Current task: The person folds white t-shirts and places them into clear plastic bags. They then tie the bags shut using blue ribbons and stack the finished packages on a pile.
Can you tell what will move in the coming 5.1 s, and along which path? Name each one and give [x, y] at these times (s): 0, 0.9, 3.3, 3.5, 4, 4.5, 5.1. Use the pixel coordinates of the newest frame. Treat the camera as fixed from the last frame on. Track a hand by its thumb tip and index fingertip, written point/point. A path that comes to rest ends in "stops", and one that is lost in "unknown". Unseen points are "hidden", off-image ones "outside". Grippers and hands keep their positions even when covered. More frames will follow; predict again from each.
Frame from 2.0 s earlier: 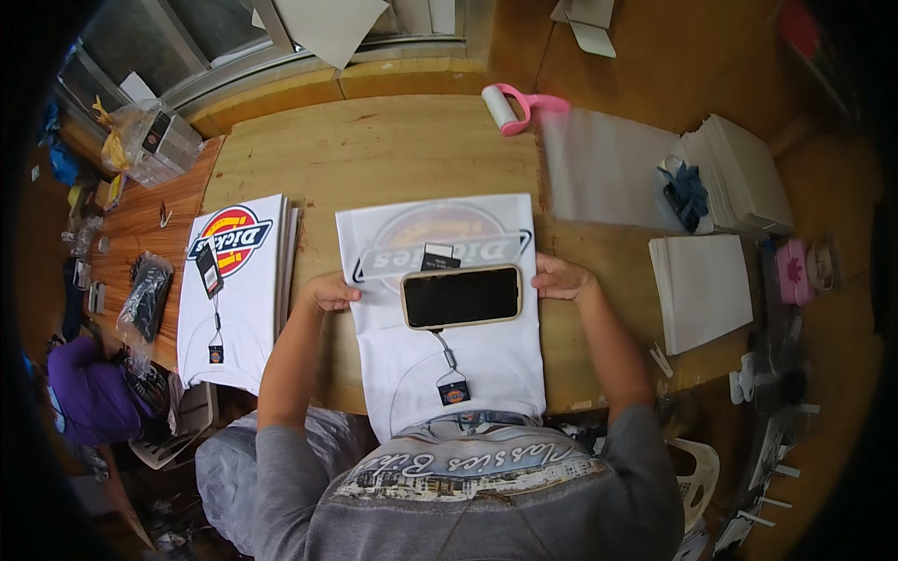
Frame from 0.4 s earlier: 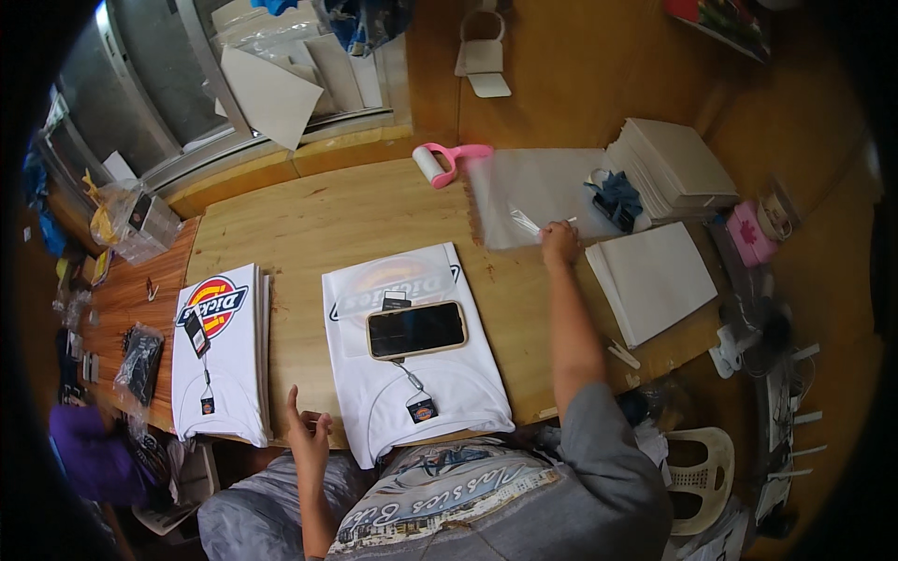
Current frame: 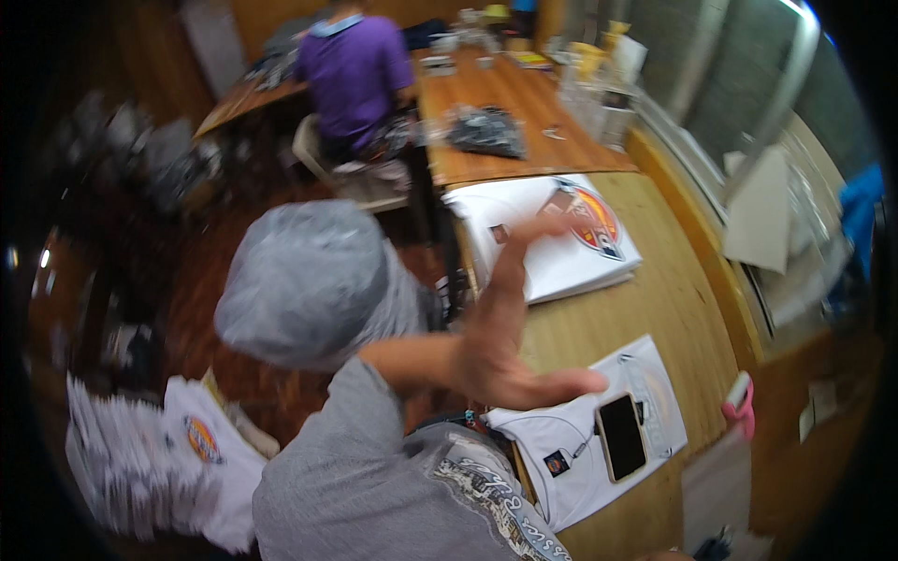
clear plastic bag: hidden hidden [781, 484] [781, 484] [781, 484] [729, 490] [755, 496]
right hand: [779, 489]/[784, 470] [724, 442]/[713, 420] unknown

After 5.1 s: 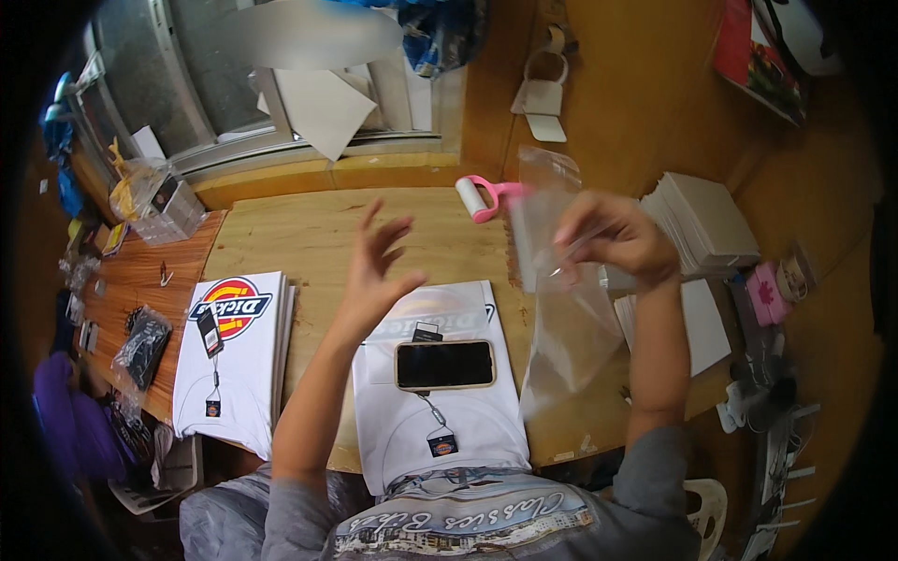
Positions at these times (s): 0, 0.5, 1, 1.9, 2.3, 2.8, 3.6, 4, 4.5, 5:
black smartphone in beige case: [443, 365] [443, 365] [443, 365] [443, 365] [443, 365] [443, 365] [443, 365] [440, 363] [570, 337] [578, 347]
clear plastic bag: [564, 302] [482, 259] [377, 293] [383, 198] [386, 113] [424, 235] [421, 250] [416, 257] [410, 264] [417, 270]
left hand: [426, 279]/[383, 207] [467, 144]/[416, 124] [448, 176]/[430, 99] [281, 159]/[297, 127] [257, 102]/[238, 63] [356, 275]/[354, 273] [331, 329]/[329, 326] [341, 342]/[336, 341] [346, 347]/[345, 349] [355, 343]/[356, 347]
right hand: [573, 255]/[566, 236] [656, 151]/[649, 106] [501, 187]/[493, 113] [542, 139]/[517, 126] [554, 103]/[535, 93] [497, 266]/[491, 267] [484, 310]/[487, 306] [441, 391]/[422, 350] [557, 359]/[572, 329] [498, 314]/[501, 312]

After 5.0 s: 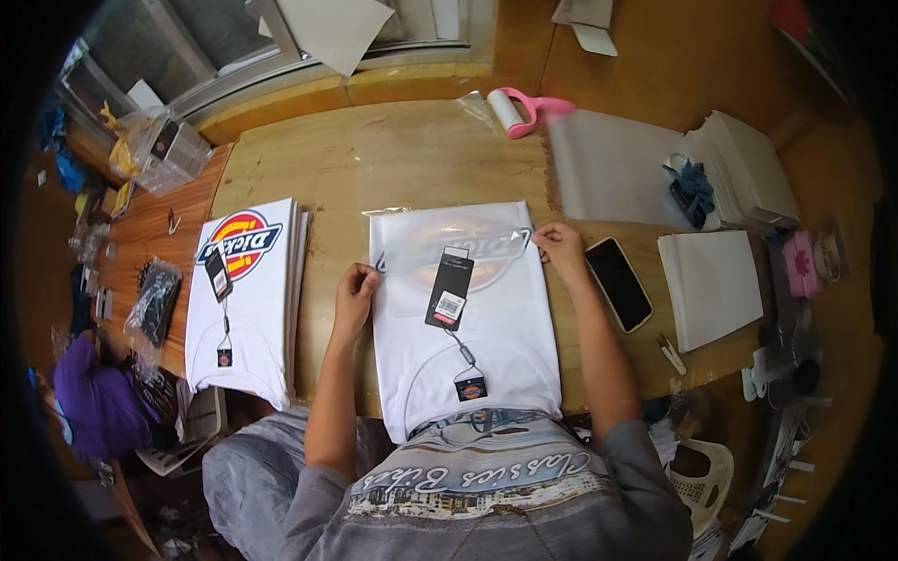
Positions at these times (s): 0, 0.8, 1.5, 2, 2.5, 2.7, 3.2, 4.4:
folded white Dickies t-shirt: [463, 311] [439, 283] [454, 319] [469, 204] [457, 238] [456, 244] [456, 243] [465, 250]
clear plastic bag: [442, 189] [439, 283] [454, 319] [468, 209] [455, 259] [457, 258] [459, 255] [467, 260]
left hand: [373, 274]/[374, 277] [397, 414]/[400, 414] [496, 231]/[486, 199] [348, 24]/[361, 23] [371, 351]/[370, 335] [382, 339]/[378, 325] [389, 341]/[375, 326] [395, 381]/[408, 365]
right hand: [532, 241]/[535, 239] [568, 350]/[567, 345] [545, 354]/[552, 330] [670, 93]/[649, 89] [535, 328]/[533, 326] [415, 360]/[416, 348] [399, 370]/[405, 362] [574, 343]/[561, 336]

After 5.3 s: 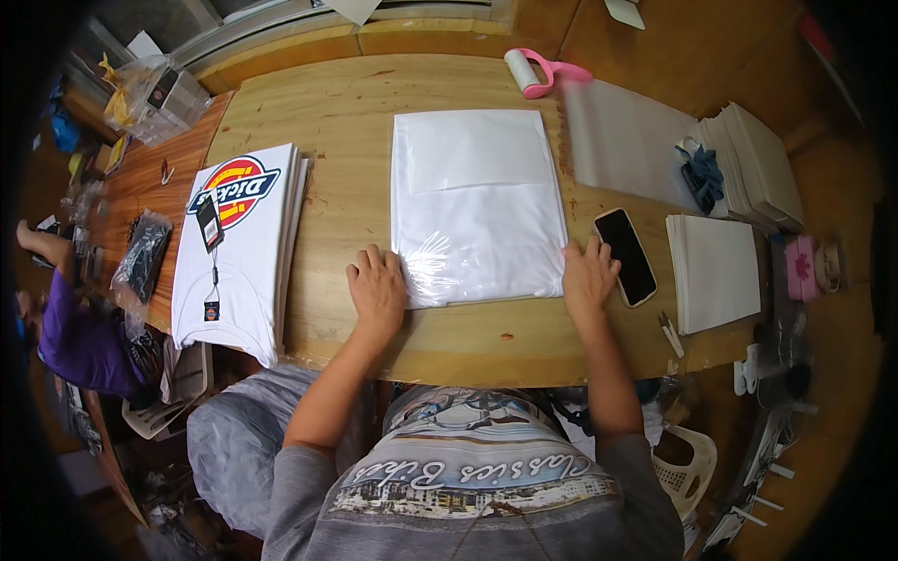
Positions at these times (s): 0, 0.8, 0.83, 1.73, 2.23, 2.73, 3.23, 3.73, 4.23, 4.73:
folded white Dickies t-shirt: [474, 206] [493, 197] [490, 193] [474, 296] [476, 290] [442, 223] [296, 49] [295, 101] stops
clear plastic bag: [474, 209] [491, 200] [488, 196] [471, 296] [476, 290] [439, 224] [295, 49] [295, 101] stops
folded white Dickies t-shirt: [234, 250] [234, 250] [234, 250] [234, 250] [234, 250] [234, 250] [263, 242] [267, 247] [246, 250] [471, 265]
left hand: [394, 264]/[386, 263] [404, 279]/[410, 255] [402, 273]/[407, 250] [455, 222]/[443, 188] [476, 236]/[462, 199] [314, 287]/[293, 265] [200, 317]/[186, 322] [202, 320]/[184, 317] [189, 327]/[170, 306] [394, 373]/[377, 362]
right hand: [575, 254]/[576, 249] [538, 287]/[550, 254] [542, 283]/[550, 253] [487, 208]/[509, 176] [483, 213]/[506, 185] [537, 148]/[510, 114] [355, 39]/[372, 27] [293, 139]/[301, 139] [278, 305]/[277, 266] [541, 349]/[540, 310]

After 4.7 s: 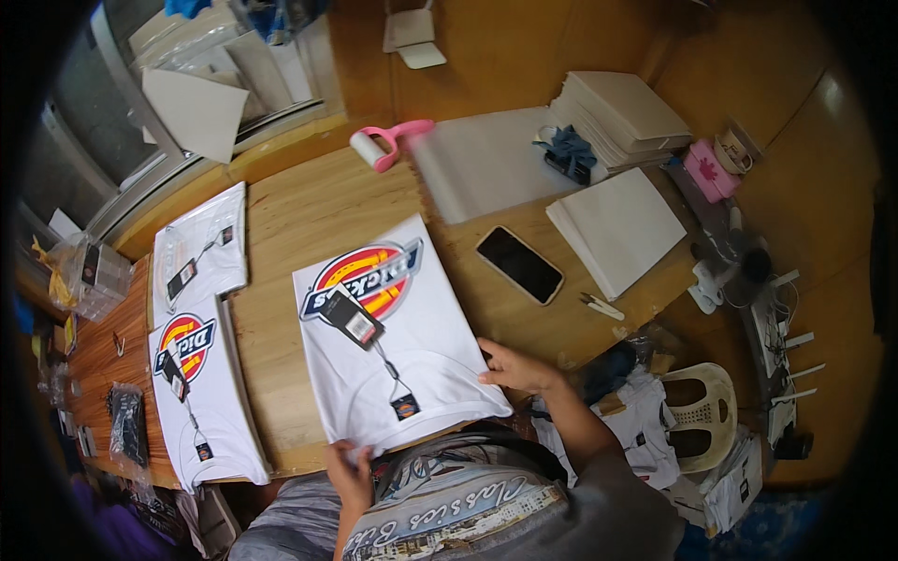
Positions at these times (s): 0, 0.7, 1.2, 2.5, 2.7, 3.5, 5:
white tissue paper sheet: [620, 229] [620, 229] [620, 229] [621, 225] [622, 223] [624, 223] [369, 262]
left hand: [367, 452]/[348, 448] [390, 333]/[355, 301] [388, 335]/[343, 304] [369, 332]/[374, 323] [365, 336]/[374, 328] [408, 359]/[409, 358] [328, 316]/[303, 304]
right hand: [477, 380]/[461, 348] [579, 256]/[591, 249] [578, 238]/[583, 230] [565, 204]/[558, 186] [566, 203]/[557, 193] [563, 194]/[567, 194] [444, 271]/[449, 254]

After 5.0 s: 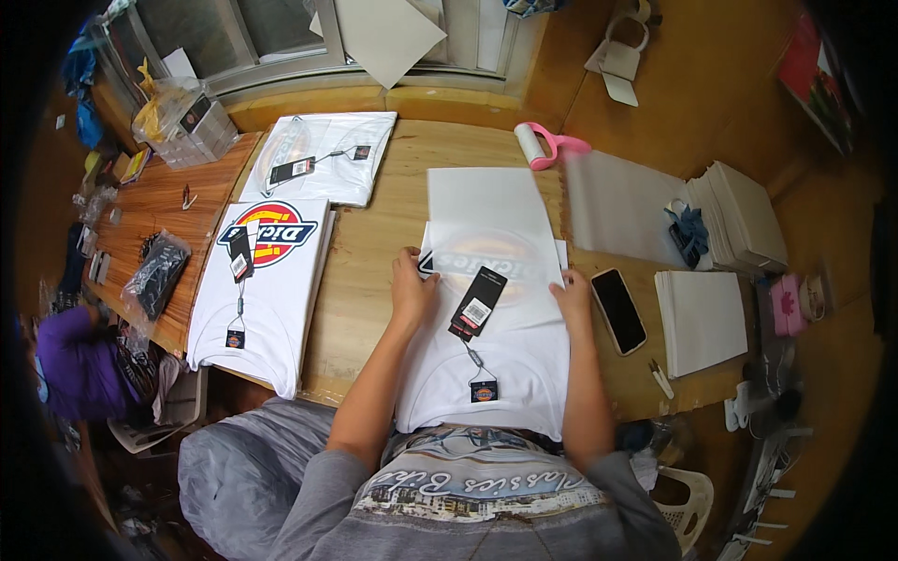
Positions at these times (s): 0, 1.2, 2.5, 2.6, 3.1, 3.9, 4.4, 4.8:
black smartphone in beige case: [619, 310] [616, 307] [494, 310] stops
folded white Dickies t-shirt: [487, 330] [487, 330] [474, 330] [469, 319] [473, 328] [486, 330] [481, 324] [484, 321]
white tissue paper sheet: [494, 245] [496, 245] [483, 236] [474, 251] [486, 261] stops
left hand: [433, 275]/[415, 252] [446, 307]/[445, 259] [421, 241]/[425, 231] [381, 228]/[388, 220] [386, 310]/[389, 307] [402, 334]/[397, 316] [409, 412]/[389, 371] [379, 378]/[354, 335]
right hand: [552, 285]/[562, 272] [606, 324]/[629, 281] [526, 246]/[527, 243] [534, 241]/[525, 235] [534, 316]/[535, 307] [558, 345]/[573, 317] [549, 405]/[562, 363] [591, 241]/[598, 238]

